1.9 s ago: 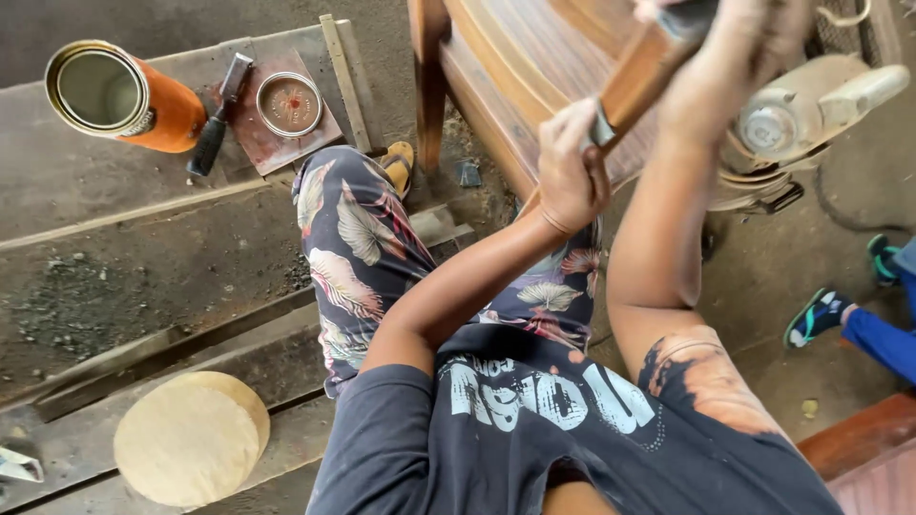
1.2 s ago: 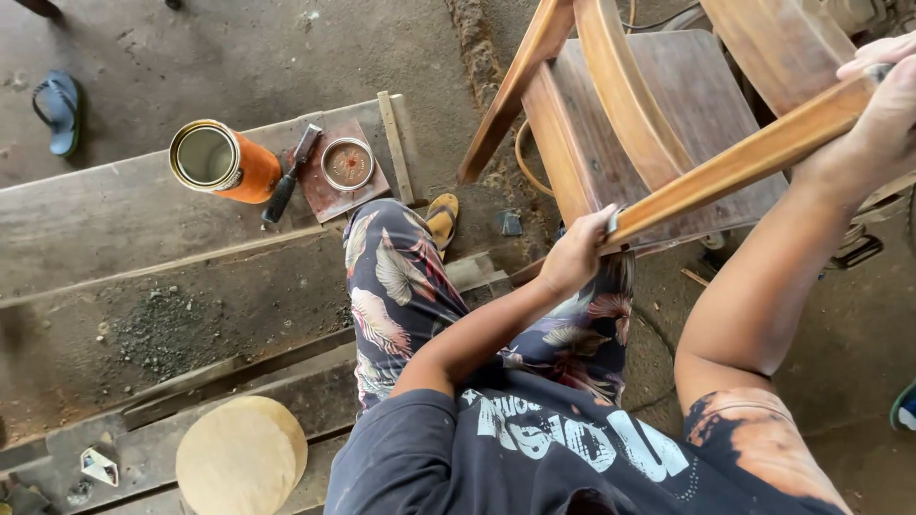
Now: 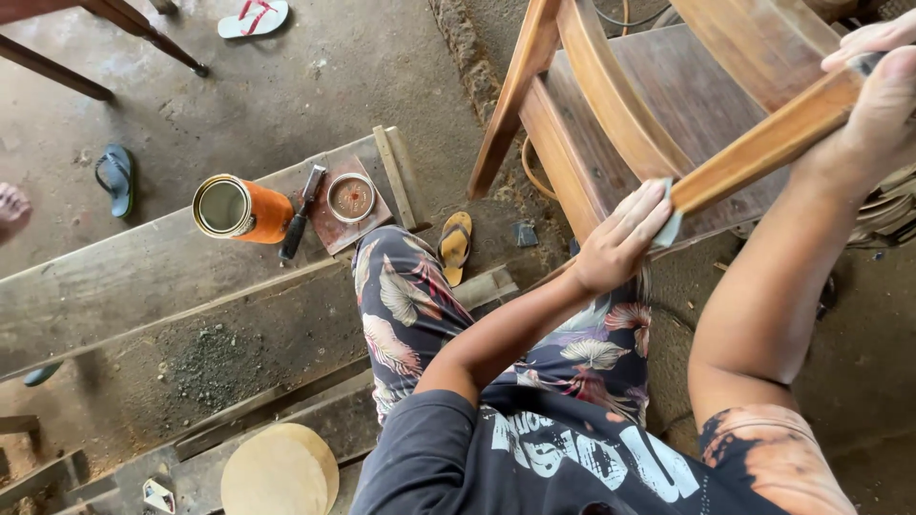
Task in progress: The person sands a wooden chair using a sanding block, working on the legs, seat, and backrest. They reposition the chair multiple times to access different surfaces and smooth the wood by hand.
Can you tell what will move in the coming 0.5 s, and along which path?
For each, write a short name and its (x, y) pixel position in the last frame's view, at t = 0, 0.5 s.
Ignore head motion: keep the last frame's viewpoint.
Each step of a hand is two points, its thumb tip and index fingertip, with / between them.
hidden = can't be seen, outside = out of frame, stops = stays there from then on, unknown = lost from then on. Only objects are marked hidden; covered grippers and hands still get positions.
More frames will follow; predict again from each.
wooden chair with curved back slats: (666, 114) (702, 129)
small grey-blue sanding block: (667, 223) (624, 263)
left hand: (648, 234)/(668, 206) (615, 275)/(625, 245)
right hand: (911, 47)/(853, 62) outside

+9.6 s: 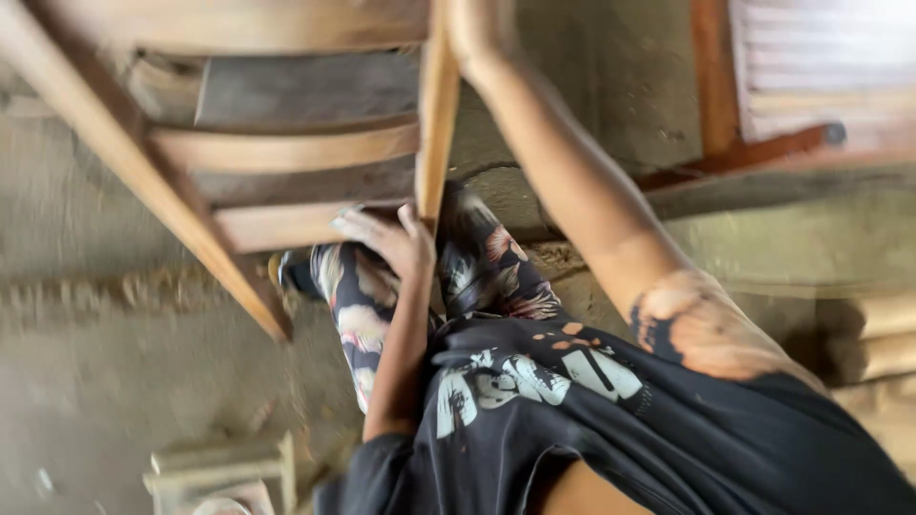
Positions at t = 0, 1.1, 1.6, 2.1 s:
wooden chair with curved back slats: (286, 143) (332, 121) stops
small grey-blue sanding block: hidden (321, 211) (324, 207) (342, 208)
left hand: (406, 207)/(350, 206) (354, 211)/(290, 215) (357, 216)/(292, 214) (373, 213)/(310, 213)

